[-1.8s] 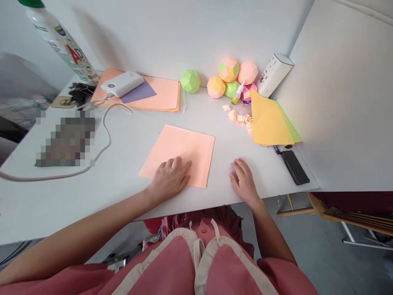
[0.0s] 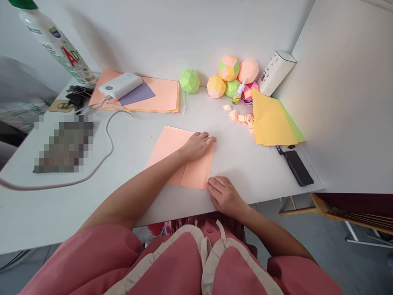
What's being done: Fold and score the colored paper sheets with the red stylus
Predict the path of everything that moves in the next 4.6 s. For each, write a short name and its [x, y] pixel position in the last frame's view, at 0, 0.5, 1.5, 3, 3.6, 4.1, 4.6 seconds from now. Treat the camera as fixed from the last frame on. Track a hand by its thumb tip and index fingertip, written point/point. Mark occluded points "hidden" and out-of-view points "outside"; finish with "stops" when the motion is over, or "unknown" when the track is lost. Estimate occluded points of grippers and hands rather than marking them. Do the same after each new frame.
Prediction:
creased peach paper sheet: [182, 157] [182, 157] [196, 155] [215, 136] [205, 154] [211, 138] [217, 132]
left hand: [206, 143]/[213, 141] [203, 144]/[212, 139] [206, 188]/[209, 163] [181, 140]/[200, 144] [175, 145]/[201, 148] [181, 137]/[180, 135] [180, 132]/[174, 137]
right hand: [212, 191]/[205, 188] [213, 197]/[205, 195] [228, 146]/[226, 142] [232, 141]/[226, 138] [226, 151]/[219, 148] [243, 139]/[238, 137] [252, 133]/[250, 132]

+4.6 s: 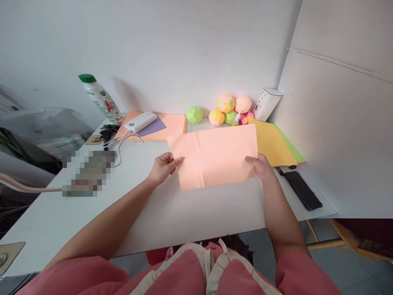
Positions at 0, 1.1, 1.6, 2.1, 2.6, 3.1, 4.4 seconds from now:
creased peach paper sheet: [215, 157] [208, 174] [208, 171] [216, 176] [218, 178] [214, 177] [214, 176]
left hand: [183, 158]/[178, 162] [186, 195]/[187, 201] [186, 186]/[174, 198] [212, 219]/[211, 194] [208, 220]/[207, 195] stops
right hand: [247, 156]/[246, 155] [224, 196]/[233, 205] [209, 183]/[203, 181] [211, 186]/[200, 182] [213, 187]/[200, 183] [205, 182]/[195, 179] [206, 181]/[193, 180]

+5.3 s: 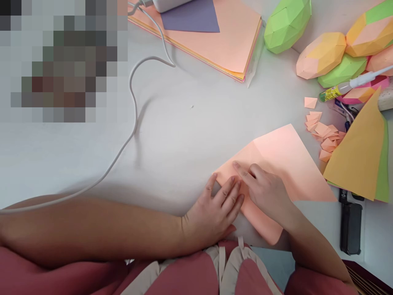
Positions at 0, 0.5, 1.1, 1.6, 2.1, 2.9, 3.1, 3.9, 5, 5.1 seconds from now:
left hand: [236, 225]/[244, 196] [236, 225]/[243, 194] [237, 224]/[243, 194] [236, 224]/[243, 195] [233, 225]/[229, 183] [230, 225]/[218, 182] [231, 225]/[218, 182] [230, 221]/[221, 183] [226, 180]/[227, 185] [227, 179]/[226, 185]
right hand: [254, 177]/[237, 164] [255, 177]/[237, 164] [255, 177]/[237, 165] [255, 178]/[236, 165] [256, 178]/[236, 164] [257, 179]/[235, 163] [255, 178]/[235, 163] [255, 179]/[235, 163] [249, 177]/[235, 163] [255, 181]/[243, 171]

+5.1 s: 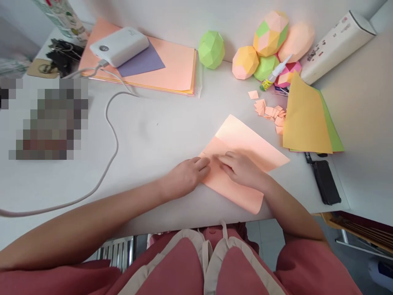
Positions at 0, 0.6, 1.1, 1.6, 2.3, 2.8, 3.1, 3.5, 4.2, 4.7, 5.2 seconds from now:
creased peach paper sheet: [242, 162] [237, 166] [228, 161] [216, 160] [216, 157] [217, 158] stops
left hand: [200, 170]/[203, 176] [212, 179]/[214, 172] [212, 183]/[213, 167] [215, 187]/[202, 190] [217, 193]/[232, 180] [218, 195]/[236, 179] [218, 197]/[235, 179] [218, 196]/[235, 180] [210, 194]/[223, 181] [204, 192]/[221, 175] [201, 191]/[222, 176]
right hand: [225, 165]/[215, 160] [254, 204]/[255, 194] [254, 196]/[248, 189] [253, 189]/[246, 183] [254, 190]/[247, 180] [254, 189]/[248, 180] [232, 190]/[246, 178] [233, 194]/[244, 177] [244, 201]/[234, 199] [217, 200]/[208, 199] [255, 204]/[242, 200]

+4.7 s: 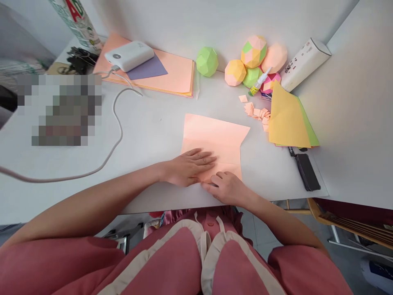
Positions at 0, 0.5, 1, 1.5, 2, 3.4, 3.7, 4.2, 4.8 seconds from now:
creased peach paper sheet: [213, 150] [212, 151] [216, 146] [216, 145] [216, 145] [217, 147] [215, 146] [215, 146] [232, 160]
left hand: [201, 177]/[216, 164] [198, 177]/[217, 164] [203, 175]/[205, 172] [185, 172]/[204, 155] [183, 172]/[203, 154] [185, 172]/[204, 154] [190, 174]/[203, 148] [193, 164]/[198, 144] [205, 178]/[208, 178]
right hand: [213, 185]/[204, 184] [246, 188]/[234, 186] [229, 189]/[221, 186] [210, 178]/[199, 177] [205, 176]/[197, 177] [250, 174]/[244, 167] [227, 174]/[227, 152] [238, 167]/[246, 169] [261, 173]/[264, 177]

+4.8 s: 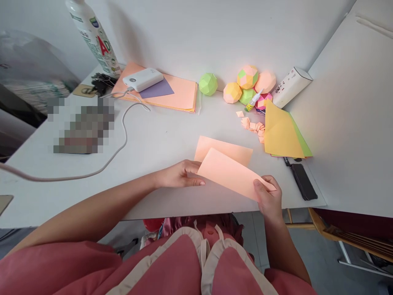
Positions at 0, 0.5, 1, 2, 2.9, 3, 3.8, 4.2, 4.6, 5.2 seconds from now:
creased peach paper sheet: [230, 168] [229, 167] [226, 168] [222, 168] [219, 169] [219, 168] [223, 173] stops
left hand: [206, 184]/[209, 184] [207, 176]/[204, 183] [207, 167]/[199, 179] [214, 202]/[221, 180] [213, 201]/[220, 178] [214, 200]/[219, 177] [214, 201]/[217, 176] stops
right hand: [257, 180]/[260, 184] [253, 182]/[251, 180] [248, 178]/[247, 172] [237, 178]/[237, 173] [211, 151]/[213, 154] [212, 150]/[215, 154] [223, 152]/[224, 153] [223, 151]/[221, 145] [223, 149]/[217, 147] [225, 150]/[215, 147]

